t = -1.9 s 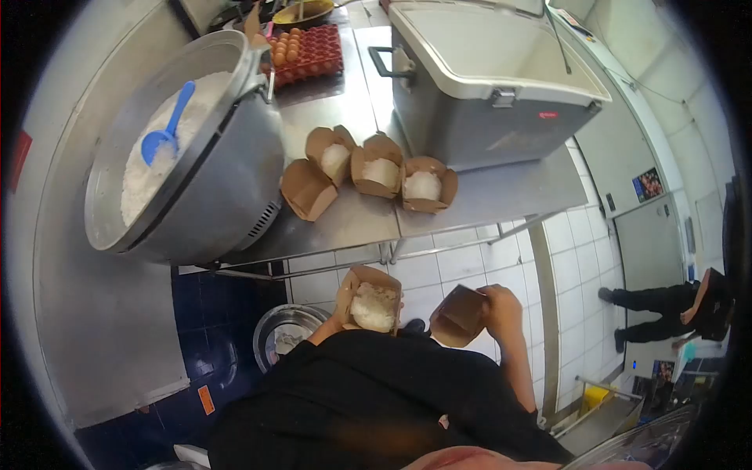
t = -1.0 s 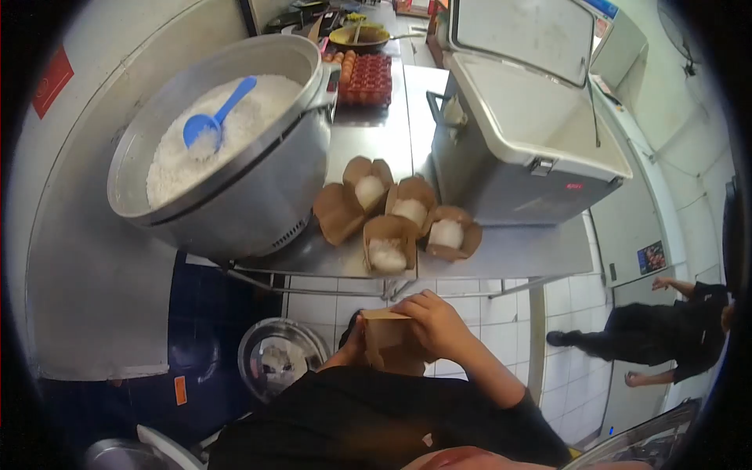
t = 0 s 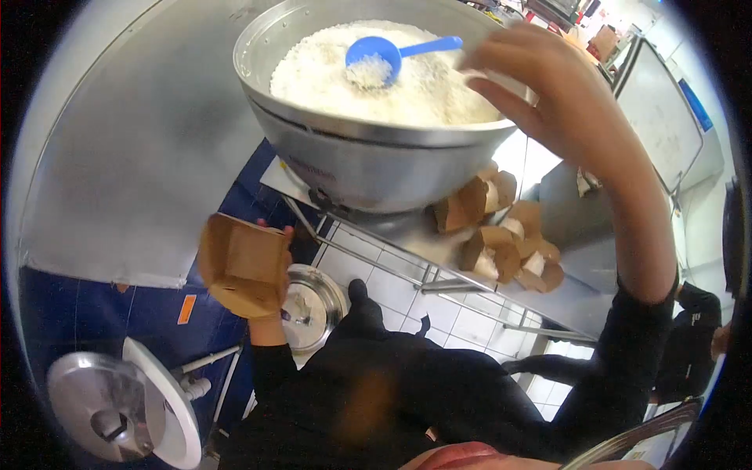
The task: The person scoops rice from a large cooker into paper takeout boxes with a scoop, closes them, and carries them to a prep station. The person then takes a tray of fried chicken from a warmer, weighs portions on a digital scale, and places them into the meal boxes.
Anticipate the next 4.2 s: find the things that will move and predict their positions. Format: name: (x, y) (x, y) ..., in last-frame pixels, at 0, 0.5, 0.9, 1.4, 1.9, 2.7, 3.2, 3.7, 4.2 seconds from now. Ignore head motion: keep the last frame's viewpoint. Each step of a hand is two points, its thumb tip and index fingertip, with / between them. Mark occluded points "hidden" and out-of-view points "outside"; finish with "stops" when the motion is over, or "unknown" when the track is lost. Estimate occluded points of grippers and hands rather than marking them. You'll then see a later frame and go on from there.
blue plastic rice scoop: (385, 59) (377, 44) (379, 12) (368, 50) (380, 50) hidden hidden (604, 255) (595, 329)
brown paper takeout box: (244, 266) (209, 195) (210, 174) (207, 205) (183, 181) (255, 23) (237, 26) (509, 272) (570, 308)
left hand: (220, 260)/(252, 224) (180, 225)/(195, 185) (186, 215)/(190, 174) (185, 247)/(185, 212) (156, 256)/(150, 197) (133, 63)/outside (167, 46)/outside (477, 290)/(503, 272) (497, 324)/(497, 322)
right hand: (482, 86)/(475, 62) (416, 34)/(416, 26) (409, 6)/(410, 8) (407, 47)/(408, 42) (425, 44)/(431, 52) unknown

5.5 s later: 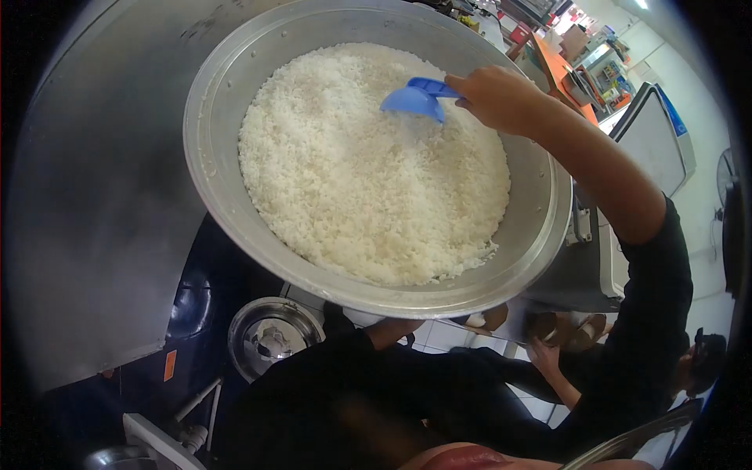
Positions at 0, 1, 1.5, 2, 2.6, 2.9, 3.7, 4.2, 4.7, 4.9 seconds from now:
blue plastic rice scoop: (418, 99) (470, 136) (370, 94) (405, 128) (495, 12) outside outside (460, 132) stops
brown paper takeout box: (484, 317) (484, 317) (484, 317) (484, 317) (484, 317) (484, 317) (484, 317) (484, 317) (484, 284) (481, 282)
brown paper takeout box: hidden (443, 304) (326, 384) outside (454, 334) (531, 90) (450, 256) (676, 348) (565, 318) (565, 306)
left hand: (438, 309)/(446, 291) (437, 331)/(432, 291) (365, 400)/(303, 413) outside/(292, 467) outside/(212, 374) (517, 85)/(518, 3) outside/(263, 298) (619, 393)/(651, 386) (494, 309)/(471, 278) (491, 306)/(470, 272)
right hand: (461, 101)/(461, 91) (557, 195)/(530, 189) (411, 134)/(394, 110) (487, 190)/(485, 173) (598, 107)/(574, 108) (694, 111)/(665, 71) (704, 125)/(691, 80) (605, 414)/(694, 288) (564, 325)/(582, 330) (555, 312)/(578, 320)

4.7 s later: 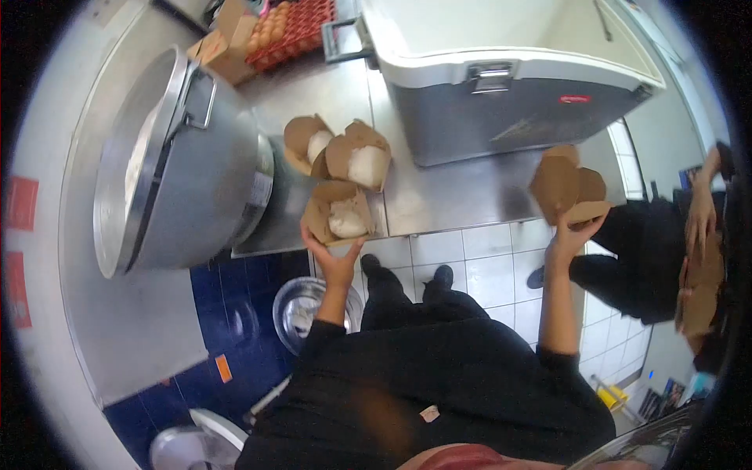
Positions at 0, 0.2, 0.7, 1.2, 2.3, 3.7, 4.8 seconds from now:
brown paper takeout box: (340, 214) (341, 211) (348, 216) (460, 200) (498, 177) stops
brown paper takeout box: (569, 192) (573, 168) (578, 169) (578, 169) (578, 169) hidden hidden
brown paper takeout box: (310, 143) (310, 143) (310, 143) (310, 143) (354, 167) (446, 180) (446, 180)
brown paper takeout box: (360, 157) (360, 157) (368, 158) (538, 181) (544, 173) stops
left hand: (364, 239)/(305, 221) (364, 236)/(309, 212) (321, 217)/(326, 224) (431, 203)/(436, 203) (365, 203)/(362, 195) (453, 248)/(442, 243) (509, 219)/(509, 221)
right hand: (555, 208)/(600, 207) (552, 186)/(591, 189) (394, 169)/(400, 175) (554, 205)/(547, 208) (411, 247)/(419, 238) (653, 170)/(657, 165) outside

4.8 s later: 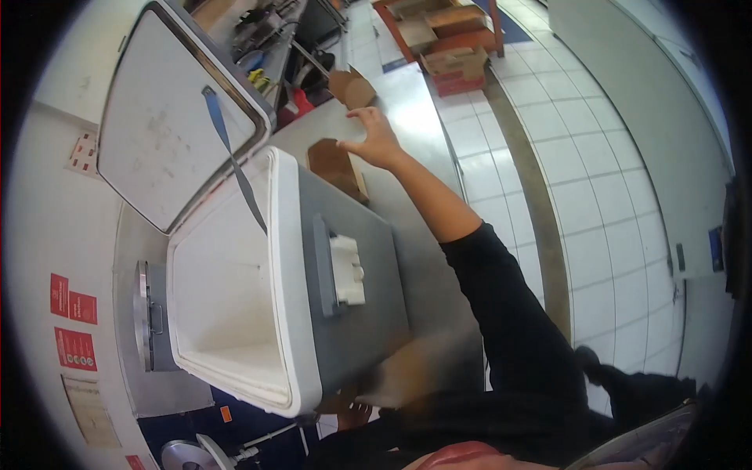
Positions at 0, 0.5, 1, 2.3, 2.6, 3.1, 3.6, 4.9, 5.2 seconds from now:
blue plastic rice scoop: (154, 324) (154, 324) (154, 324) (154, 324) (154, 324) (154, 324) (154, 324) (147, 287) (150, 294)
brown paper takeout box: (350, 88) (350, 88) (346, 89) (228, 454) (237, 425) (214, 394) (176, 376) (173, 373) (175, 387)
brown paper takeout box: (337, 172) (332, 147) (337, 135) outside (251, 454) (213, 395) hidden hidden hidden
brown paper takeout box: (335, 164) (329, 141) (334, 129) outside (253, 449) (219, 390) hidden hidden hidden
left hand: (350, 391)/(358, 389) (344, 359)/(350, 358) (340, 344)/(343, 344) (239, 461)/(255, 450) (248, 428)/(256, 420) (213, 400)/(216, 391) (177, 383)/(180, 369) (173, 383)/(175, 371) (175, 396)/(177, 385)
right hand: (342, 146)/(352, 118) (335, 120)/(332, 115) (341, 106)/(335, 105) outside/(242, 469) (241, 454)/(235, 447) (203, 388)/(199, 381) (158, 327)/(159, 319) (137, 297)/(135, 291) (139, 306)/(138, 300)

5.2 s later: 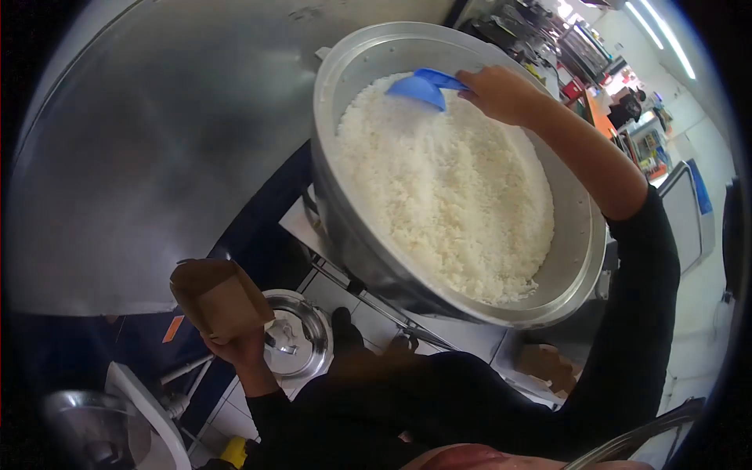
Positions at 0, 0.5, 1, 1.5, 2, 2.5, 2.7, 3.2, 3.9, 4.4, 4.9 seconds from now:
blue plastic rice scoop: (423, 88) (442, 149) (471, 190) (641, 49) (627, 50) (525, 201) stops
brown paper takeout box: (221, 300) (209, 300) (179, 233) (554, 180) (553, 298) (609, 407) (590, 366) (526, 317) (533, 317) (520, 315) (520, 315)
brown paper takeout box: hidden hidden hidden hidden (541, 252) (541, 252) (541, 252) (541, 252) (540, 281) (512, 328) (316, 355)
brown paper takeout box: hidden hidden hidden hidden hidden (537, 236) (537, 236) (537, 236) (540, 272) (566, 273) (543, 277)
left hand: (197, 325)/(209, 287) (188, 333)/(197, 292) (144, 285)/(187, 207) (333, 228)/(509, 119) (429, 375)/(531, 236) (543, 416)/(585, 350) (557, 369)/(573, 348) (527, 279)/(532, 246) (520, 299)/(535, 267) (489, 349)/(493, 322) (335, 373)/(288, 374)
right hand: (460, 93)/(462, 81) (492, 160)/(490, 151) (539, 218)/(533, 230) unknown

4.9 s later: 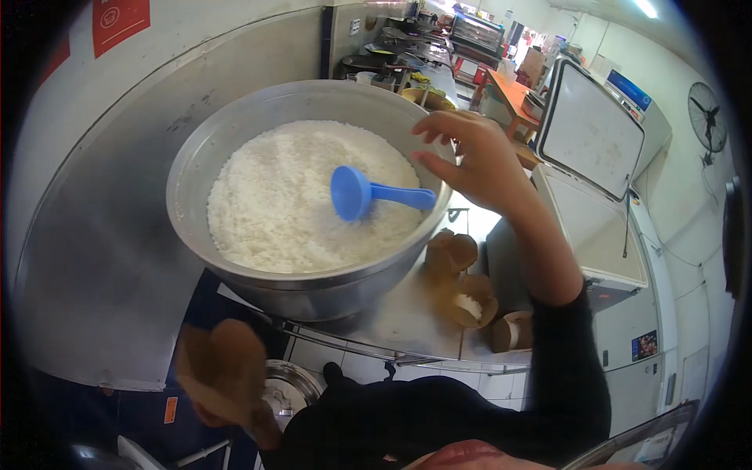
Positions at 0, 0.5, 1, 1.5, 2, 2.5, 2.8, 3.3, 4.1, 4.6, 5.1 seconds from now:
blue plastic rice scoop: (364, 193) (355, 193) (305, 116) (331, 123) (309, 182) (316, 246) (317, 241) (327, 126) (378, 211) stops
brown paper takeout box: (223, 372) (156, 343) (147, 321) (146, 318) (151, 305) (149, 315) (137, 328) (114, 291) (181, 266) (182, 263) (150, 278)
left hand: (256, 393)/(213, 394) (167, 372)/(154, 365) (153, 349)/(147, 341) (145, 351)/(147, 338) (151, 337)/(149, 325) (146, 352)/(144, 335) (136, 366)/(132, 338) (118, 367)/(108, 310) (180, 333)/(161, 274) (166, 333)/(138, 276) (147, 345)/(114, 300)
right hand: (424, 156)/(424, 135) (393, 210)/(388, 182) (349, 112)/(344, 103) (356, 122)/(357, 112) (340, 176)/(343, 166) (353, 233)/(365, 224) (360, 228)/(379, 223) (367, 132)/(376, 152) (597, 370)/(608, 371) (543, 380)/(558, 367) (520, 350)/(522, 343)

